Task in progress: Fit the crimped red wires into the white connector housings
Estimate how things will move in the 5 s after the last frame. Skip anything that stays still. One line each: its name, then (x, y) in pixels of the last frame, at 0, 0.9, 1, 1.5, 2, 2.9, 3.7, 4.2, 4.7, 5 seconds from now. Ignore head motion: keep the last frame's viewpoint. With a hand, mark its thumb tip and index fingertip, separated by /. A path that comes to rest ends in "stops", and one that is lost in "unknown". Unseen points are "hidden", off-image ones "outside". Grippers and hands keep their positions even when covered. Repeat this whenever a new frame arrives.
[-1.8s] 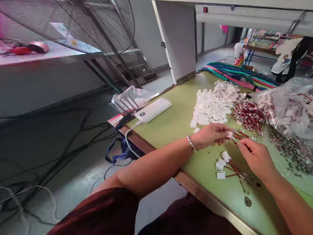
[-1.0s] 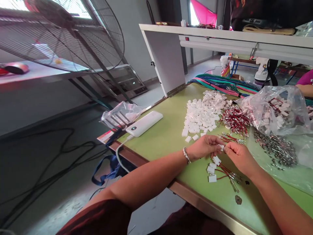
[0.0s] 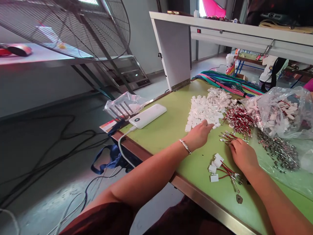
white connector housing: (210, 126) (223, 140) (224, 140) (223, 146) (217, 157) (223, 152) stops
white connector housing: hidden hidden hidden (198, 135) (200, 132) (215, 135) (218, 136) (220, 136) (221, 138) (223, 143)
crimped red wire: (229, 142) (230, 147) (230, 148) (230, 150) (228, 163) hidden hidden hidden hidden hidden
left hand: (206, 132)/(212, 129) (225, 139)/(223, 137) (226, 143)/(226, 139) (228, 150)/(227, 147) (203, 135)/(201, 131) (217, 132)/(219, 133) (219, 135)/(220, 135) (221, 135)/(222, 135) (223, 137)/(223, 136) (224, 146)/(225, 144)
right hand: (232, 145)/(231, 148) (227, 147)/(232, 156) (227, 147)/(231, 156) (226, 149)/(229, 157) (226, 155)/(229, 162) (230, 145)/(230, 146) (233, 148)/(232, 151) (227, 147)/(227, 153) (224, 150)/(227, 156) (224, 151)/(228, 158)

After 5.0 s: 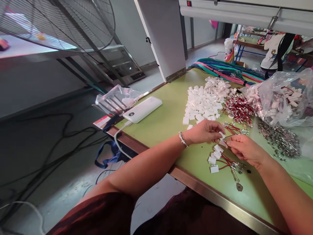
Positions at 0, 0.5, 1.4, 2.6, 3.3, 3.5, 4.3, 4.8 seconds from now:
white connector housing: (222, 135) (223, 131) (220, 151) stops
white connector housing: hidden (190, 128) (196, 126) (221, 128) (221, 128) (222, 128) (221, 127) (224, 136)
crimped red wire: hidden hidden (229, 130) (238, 128) (252, 125) (236, 130) (228, 139) (229, 139)
left hand: (224, 138)/(224, 136) (226, 131)/(221, 131) (195, 129)/(195, 127) (223, 128)/(224, 127) (221, 128)/(222, 127) (221, 128)/(222, 127) (223, 129)/(224, 128) (226, 138)/(227, 137)
right hand: (223, 143)/(228, 149) (224, 136)/(225, 142) (230, 137)/(228, 141) (241, 128)/(238, 128) (252, 123)/(249, 125) (238, 132)/(239, 138) (226, 137)/(230, 145) (225, 138)/(229, 146)

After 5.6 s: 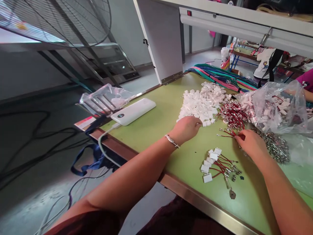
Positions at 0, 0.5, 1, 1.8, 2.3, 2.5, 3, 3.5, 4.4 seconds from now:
white connector housing: (200, 124) (210, 132) (211, 131) (214, 140) (215, 140) (216, 143) (214, 145) (215, 147) (216, 150)
white connector housing: hidden hidden hidden hidden hidden hidden hidden (209, 122) (208, 133)
crimped red wire: (236, 135) (231, 136) (222, 139) (224, 142) (223, 142) (221, 145) (220, 149) (224, 152) hidden
left hand: (198, 125)/(201, 127) (211, 131)/(215, 129) (212, 129)/(214, 129) (218, 142)/(218, 141) (219, 141)/(217, 139) (220, 145)/(217, 143) (216, 146)/(216, 146) (208, 123)/(206, 127) (208, 136)/(212, 132)
right hand: (238, 136)/(239, 139) (234, 135)/(232, 138) (225, 142)/(224, 145) (223, 144)/(223, 150) (223, 144)/(220, 148) (221, 146)/(221, 152) (220, 148)/(220, 155) (222, 152)/(219, 157) (227, 141)/(225, 143)

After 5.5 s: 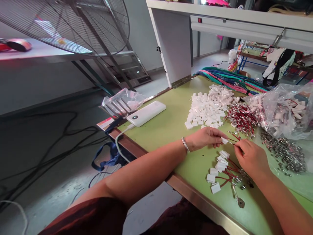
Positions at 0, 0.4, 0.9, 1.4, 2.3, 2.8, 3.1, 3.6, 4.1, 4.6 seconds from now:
white connector housing: (224, 140) (224, 144) (220, 158) (220, 158) (220, 158) (220, 158) (220, 158) (220, 158) (220, 158) hidden
white connector housing: hidden hidden hidden (207, 126) (221, 136) (222, 137) (223, 139) (225, 142) (225, 143) (222, 144)
crimped red wire: hidden hidden hidden (237, 144) (237, 137) (232, 142) (231, 141) (231, 145) (231, 146) (238, 150)
left hand: (224, 142)/(229, 141) (225, 147)/(230, 147) (207, 118)/(205, 122) (206, 131)/(207, 128) (223, 135)/(224, 133) (223, 137)/(223, 135) (227, 140)/(225, 137) (229, 145)/(226, 144) (227, 145)/(228, 146) (226, 142)/(225, 146)
right hand: (238, 145)/(236, 150) (232, 148)/(231, 153) (234, 149)/(232, 153) (242, 144)/(240, 144) (241, 138)/(238, 139) (233, 143)/(231, 145) (234, 143)/(232, 145) (231, 145)/(229, 149) (230, 145)/(227, 149) (251, 149)/(247, 149)

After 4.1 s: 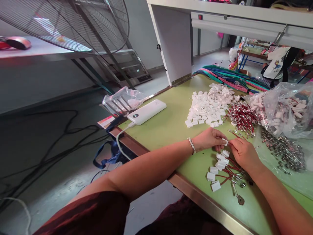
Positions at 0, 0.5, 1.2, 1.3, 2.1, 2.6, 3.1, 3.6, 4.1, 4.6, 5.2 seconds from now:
white connector housing: (225, 142) (222, 143) (215, 146) stops
white connector housing: hidden hidden hidden hidden (218, 122) (233, 132) (235, 136) (234, 140) (225, 143) (226, 146) (226, 146)
white connector housing: hidden hidden hidden hidden hidden (220, 122) (220, 122) (220, 122) (220, 122) (223, 124) (230, 130)
crimped red wire: (231, 144) (238, 149) (227, 150) (227, 150) (227, 150) hidden hidden hidden hidden hidden hidden
crimped red wire: hidden hidden (245, 139) (246, 137) (245, 137) (246, 138) (244, 141) (240, 144) (232, 150) (234, 157) (234, 157)
left hand: (228, 143)/(228, 144) (226, 141)/(225, 144) (215, 122)/(211, 122) (218, 126)/(213, 123) (216, 124)/(218, 124) (233, 139)/(237, 136) (234, 143)/(237, 140) (236, 148)/(236, 145) (224, 125)/(219, 122) (226, 128)/(227, 125) (233, 137)/(235, 133)
right hand: (230, 144)/(228, 148) (251, 147)/(247, 148) (249, 138)/(248, 141) (249, 138)/(247, 138) (249, 139)/(244, 143) (247, 141)/(244, 144) (245, 143)/(241, 146) (240, 146)/(238, 151) (231, 150)/(229, 155) (247, 137)/(249, 141) (240, 138)/(239, 141)

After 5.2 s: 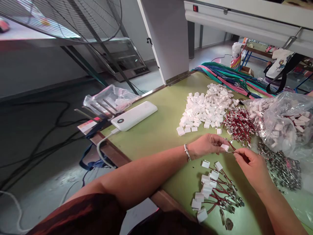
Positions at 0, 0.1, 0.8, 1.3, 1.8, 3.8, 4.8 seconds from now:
white connector housing: (224, 148) (225, 149) (225, 152) (227, 157) (225, 151) (222, 147) (218, 159)
crimped red wire: (237, 153) (237, 153) (236, 161) (240, 168) (233, 154) (232, 151) (227, 171)
left hand: (227, 153)/(230, 148) (228, 154)/(230, 149) (227, 158)/(231, 155) (227, 162)/(231, 161) (224, 154)/(230, 152) (223, 152)/(227, 148) (207, 131)/(208, 131)
right hand: (235, 154)/(234, 157) (237, 154)/(236, 157) (234, 160)/(238, 167) (230, 164)/(239, 169) (231, 155)/(233, 165) (235, 155)/(233, 160) (236, 149)/(236, 150)

